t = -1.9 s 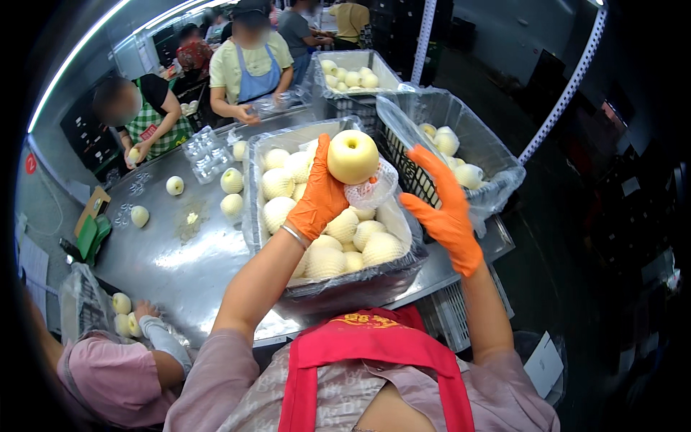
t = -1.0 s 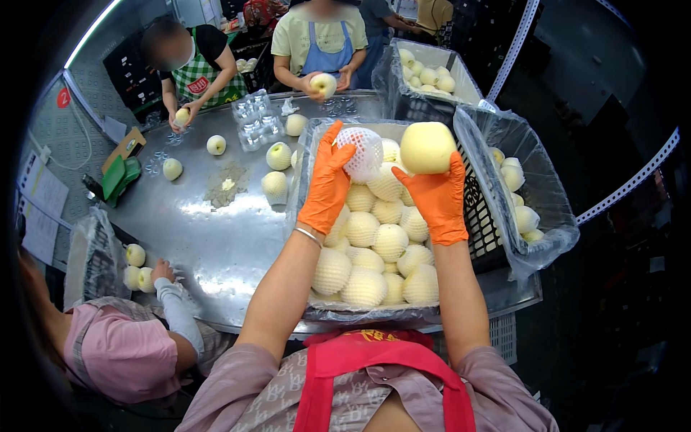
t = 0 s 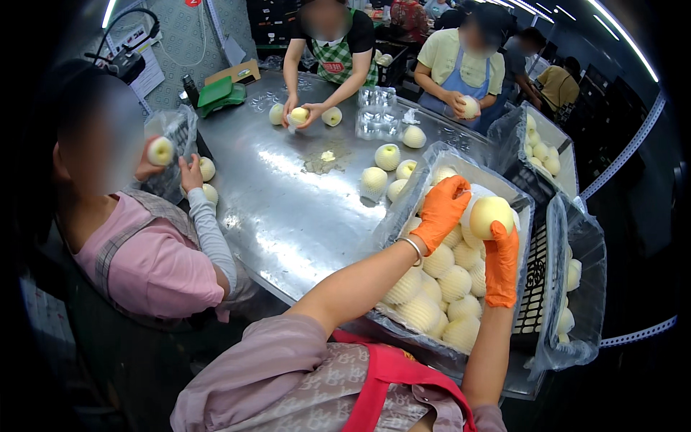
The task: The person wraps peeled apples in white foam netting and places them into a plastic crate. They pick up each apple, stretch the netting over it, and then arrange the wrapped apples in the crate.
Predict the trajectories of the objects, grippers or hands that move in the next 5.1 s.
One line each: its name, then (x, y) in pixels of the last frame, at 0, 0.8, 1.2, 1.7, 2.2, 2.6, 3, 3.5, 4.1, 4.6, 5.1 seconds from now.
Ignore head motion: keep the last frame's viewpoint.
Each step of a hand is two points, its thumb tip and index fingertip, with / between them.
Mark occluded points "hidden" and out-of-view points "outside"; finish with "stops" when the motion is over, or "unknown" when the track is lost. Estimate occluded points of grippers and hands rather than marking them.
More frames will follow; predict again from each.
pale yellow apple: (490, 217) (497, 221) (495, 223) (500, 218) (496, 213) (496, 216) (495, 219) (421, 151) (349, 203) (365, 204) (365, 204)
white foam net sleeve: (477, 202) (490, 201) (499, 203) (497, 210) (495, 209) (495, 211) (498, 214) (424, 143) (351, 206) (364, 208) (364, 208)
pale yellow apple: (480, 231) (480, 231) (480, 231) (480, 231) (480, 231) (480, 231) (480, 231) (480, 231) (480, 231) (481, 237) (504, 213)
white foam net sleeve: (480, 231) (480, 231) (480, 231) (480, 231) (480, 231) (480, 231) (480, 231) (480, 231) (480, 231) (481, 237) (500, 216)
left hand: (467, 197)/(466, 186) (491, 217)/(493, 211) (490, 211)/(491, 203) (502, 228)/(502, 215) (505, 237)/(499, 186) (501, 231)/(499, 190) (500, 232)/(503, 198) (402, 137)/(411, 132) (353, 194)/(342, 181) (470, 246)/(501, 218) (502, 248)/(506, 181)
right hand: (497, 225)/(496, 207) (491, 221)/(506, 201) (514, 222)/(512, 208) (512, 222)/(516, 210) (522, 220)/(518, 201) (518, 221)/(515, 214) (511, 227)/(510, 225) (551, 239)/(553, 230) (562, 247)/(564, 239) (556, 242)/(555, 237) (530, 219)/(504, 208)

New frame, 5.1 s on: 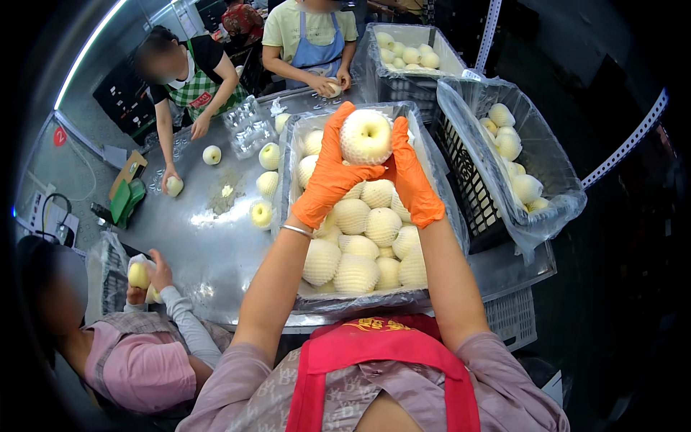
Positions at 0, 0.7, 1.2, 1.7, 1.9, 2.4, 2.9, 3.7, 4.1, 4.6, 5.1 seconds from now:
pale yellow apple: (366, 137) (366, 147) (368, 146) (359, 140) (361, 143) (358, 142) (390, 124) (355, 142) (361, 150) (367, 155) (371, 162)
white foam net sleeve: (364, 143) (365, 156) (365, 150) (360, 151) (358, 145) (347, 144) (322, 144) (350, 185) (356, 191) (364, 195) (362, 205)
left hand: (385, 170)/(350, 107) (338, 141)/(341, 122) (386, 179)/(352, 118) (368, 159)/(347, 123) (377, 166)/(349, 125) (375, 165)/(342, 118) (300, 138)/(311, 126) (364, 164)/(353, 125) (374, 170)/(359, 129) (380, 176)/(363, 137) (376, 176)/(370, 144)
right hand: (400, 123)/(374, 131) (394, 128)/(371, 140) (396, 131)/(379, 130) (388, 133)/(388, 129) (365, 140)/(376, 119) (380, 135)/(385, 116) (431, 119)/(373, 120) (392, 130)/(381, 124) (384, 138)/(379, 132) (395, 139)/(394, 137) (402, 138)/(397, 135)

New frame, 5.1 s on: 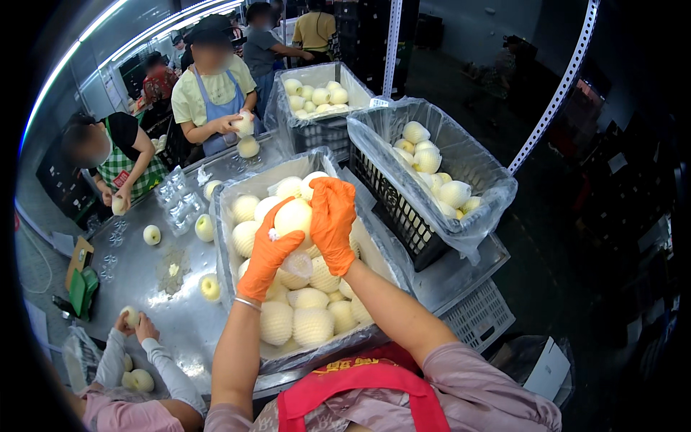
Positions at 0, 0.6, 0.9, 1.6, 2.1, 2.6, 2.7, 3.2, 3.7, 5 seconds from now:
pale yellow apple: (294, 220) (279, 206) (282, 209) (291, 252) (297, 253) (282, 201) (291, 192) (285, 206) (291, 212) (286, 206)
white foam net sleeve: (297, 262) (283, 249) (287, 249) (288, 301) (292, 309) (284, 250) (281, 253) (285, 243) (296, 256) (281, 234)
left hand: (302, 232)/(291, 202) (257, 212)/(279, 205) (277, 218)/(277, 195) (257, 267)/(298, 211) (243, 252)/(294, 214) (256, 204)/(286, 202) (267, 208)/(288, 207) (306, 233)/(263, 182) (310, 237)/(276, 188) (302, 232)/(272, 188)
right hand: (318, 190)/(313, 188) (363, 162)/(356, 170) (291, 198)/(291, 183) (371, 162)/(370, 166) (342, 168)/(351, 149) (284, 214)/(287, 173) (302, 188)/(294, 174) (305, 180)/(283, 194) (321, 178)/(311, 192) (279, 212)/(297, 181)

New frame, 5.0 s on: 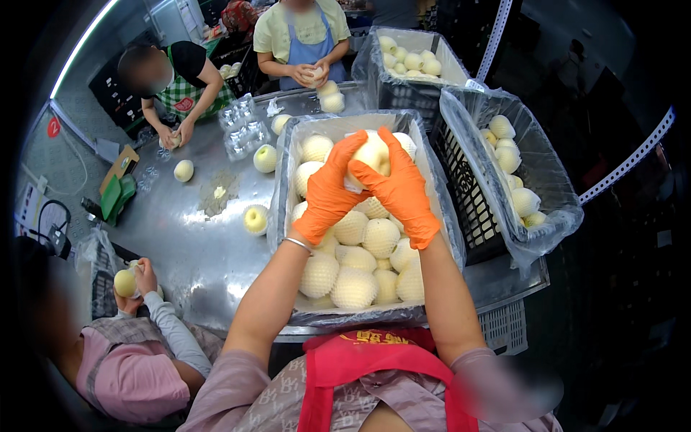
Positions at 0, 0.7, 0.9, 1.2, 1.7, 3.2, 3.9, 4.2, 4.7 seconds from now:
pale yellow apple: (368, 157) (361, 179) (368, 165) (366, 165) (352, 178) (359, 156) (356, 153) (354, 151) (344, 148)
white foam net sleeve: (354, 184) (331, 150) (344, 144) (352, 133) (337, 144) (358, 139) (356, 141) (357, 144) (346, 147)
left hand: (376, 188)/(359, 134) (337, 152)/(301, 116) (341, 155)/(315, 118) (337, 160)/(323, 132) (321, 147)/(316, 134) (355, 156)/(344, 128) (344, 154)/(339, 132) (342, 152)/(336, 131) (333, 146)/(326, 125)
right hand: (360, 161)/(385, 135) (380, 157)/(359, 154) (389, 146)/(368, 143) (386, 148)/(366, 142) (363, 162)/(355, 150) (380, 150)/(381, 154) (380, 158)/(384, 151) (375, 160)/(375, 154) (403, 149)/(389, 148)

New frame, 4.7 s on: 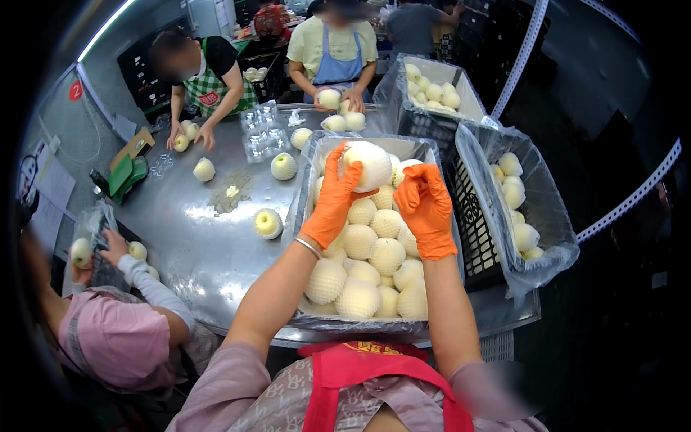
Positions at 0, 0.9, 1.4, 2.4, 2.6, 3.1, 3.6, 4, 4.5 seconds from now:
pale yellow apple: (365, 166) (280, 184) (285, 205) hidden hidden hidden hidden (288, 203) (288, 203)
white foam net sleeve: (367, 165) (281, 183) (286, 206) hidden hidden hidden hidden (286, 206) (286, 206)
pale yellow apple: (325, 281) (325, 281) (325, 281) (325, 281) (325, 281) (326, 281) (356, 197) (390, 174) (380, 183)
white foam net sleeve: (325, 281) (325, 281) (325, 281) (325, 281) (325, 281) (326, 281) (346, 197) (385, 161) (374, 160)
left hand: (358, 163)/(351, 142) (291, 190)/(274, 172) (289, 217)/(293, 187) (318, 246)/(350, 215) (317, 253)/(355, 215) (305, 296)/(348, 268) (364, 245)/(354, 153) (391, 174)/(370, 135) (350, 166)/(365, 167)
right hand: (421, 174)/(409, 172) (411, 179)/(409, 167) (424, 174)/(422, 165) (405, 176)/(402, 169) (397, 178)/(392, 172) (390, 177)/(384, 175) (402, 166)/(359, 177) (419, 165)/(395, 156) (408, 171)/(390, 169)

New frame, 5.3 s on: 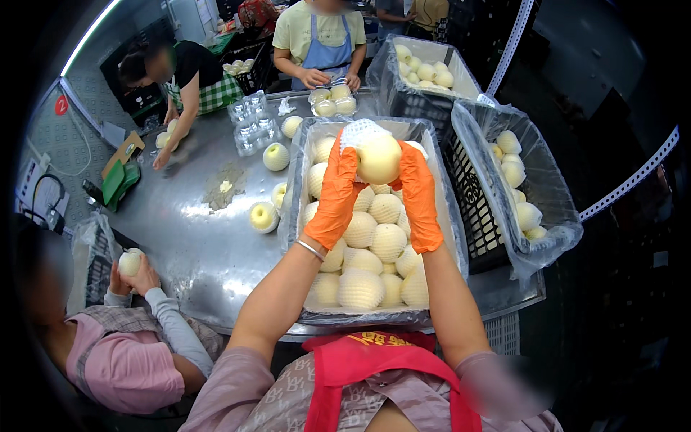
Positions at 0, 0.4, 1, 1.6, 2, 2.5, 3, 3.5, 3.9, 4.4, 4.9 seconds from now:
pale yellow apple: (377, 158) (379, 158) (372, 161) (386, 174) (370, 157) (387, 151) (381, 150) (390, 159) (395, 161) (379, 159) (353, 154)
white foam net sleeve: (360, 136) (344, 143) (363, 135) (376, 140) (344, 139) (349, 152) (352, 147) (360, 148) (372, 146) (349, 148) (342, 177)
left hand: (347, 148)/(354, 134) (325, 148)/(335, 137) (345, 149)/(372, 146) (356, 160)/(374, 147) (354, 151)/(349, 133) (339, 149)/(354, 145) (351, 149)/(381, 150) (371, 160)/(385, 151) (381, 170)/(379, 148) (377, 174)/(352, 132) (323, 144)/(355, 142)
right hand: (402, 154)/(395, 147) (367, 170)/(391, 142) (356, 182)/(394, 135) (416, 159)/(413, 156) (364, 184)/(401, 122) (379, 170)/(413, 126) (391, 157)/(395, 135) (392, 156)/(405, 134) (433, 154)/(411, 151) (404, 151)/(387, 145) (389, 160)/(387, 147)

